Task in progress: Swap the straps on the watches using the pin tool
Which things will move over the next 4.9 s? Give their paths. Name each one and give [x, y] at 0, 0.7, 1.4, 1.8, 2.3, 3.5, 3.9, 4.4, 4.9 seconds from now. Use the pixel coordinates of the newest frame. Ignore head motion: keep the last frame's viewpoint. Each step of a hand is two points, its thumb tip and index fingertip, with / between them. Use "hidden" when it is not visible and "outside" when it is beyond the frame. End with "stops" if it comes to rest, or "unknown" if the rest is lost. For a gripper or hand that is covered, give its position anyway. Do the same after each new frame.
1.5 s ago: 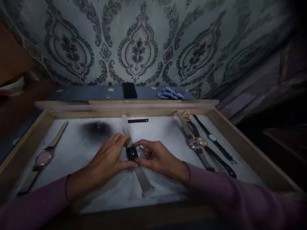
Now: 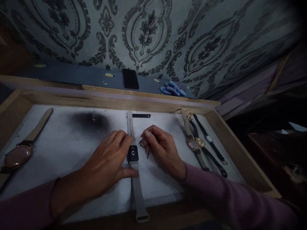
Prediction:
right hand: [144, 131]/[143, 139] [141, 134]/[142, 142] [139, 136]/[140, 144] [139, 138]/[141, 144] [139, 137]/[140, 144] [137, 140]/[138, 145] [134, 144]/[136, 149] [138, 138]/[140, 145] [137, 138]/[138, 144]

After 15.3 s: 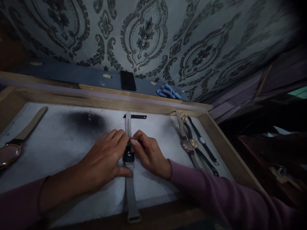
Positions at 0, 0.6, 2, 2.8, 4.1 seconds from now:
left hand: [129, 170]/[128, 151] [131, 170]/[128, 151] [129, 169]/[127, 151] [129, 170]/[128, 152] [128, 163]/[131, 141]

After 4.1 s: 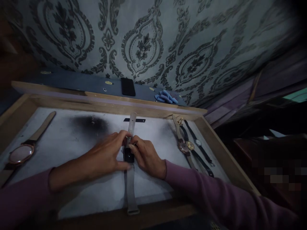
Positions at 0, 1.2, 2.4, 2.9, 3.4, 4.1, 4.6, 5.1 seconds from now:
black smartwatch with grey buckle strap: [129, 155] [127, 148] [134, 148] [139, 146] [128, 139] [125, 160] [127, 154] [130, 156]
grey perforated watch strap: [132, 125] [121, 124] [121, 119] [141, 123] [137, 126] stops
thin metal pin tool: [131, 144] [139, 136] hidden hidden hidden hidden hidden [158, 130]
left hand: [128, 163]/[131, 143] [127, 139]/[126, 136] [136, 138]/[123, 142] [140, 138]/[137, 138] [132, 141]/[132, 138] [130, 165]/[132, 166] [133, 146]/[127, 150] [129, 148]/[127, 151]
right hand: [130, 145]/[130, 150] [138, 130]/[136, 140] [133, 154]/[137, 156] [135, 152]/[140, 145] [133, 152]/[137, 153] [137, 169]/[141, 167] [151, 127]/[148, 128] [158, 125]/[158, 128]

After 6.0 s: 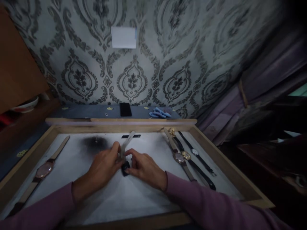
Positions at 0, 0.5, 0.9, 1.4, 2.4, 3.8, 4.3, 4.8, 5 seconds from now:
thin metal pin tool: hidden hidden hidden hidden [134, 148] [131, 152] stops
left hand: [121, 159]/[120, 156] [123, 166]/[124, 159] [127, 166]/[124, 159] [126, 167]/[124, 159] [127, 169]/[127, 157] stops
right hand: [126, 171]/[123, 158] [126, 171]/[123, 156] [127, 174]/[122, 155] [130, 166]/[124, 156] [132, 145]/[129, 151] [128, 152]/[131, 155] stops

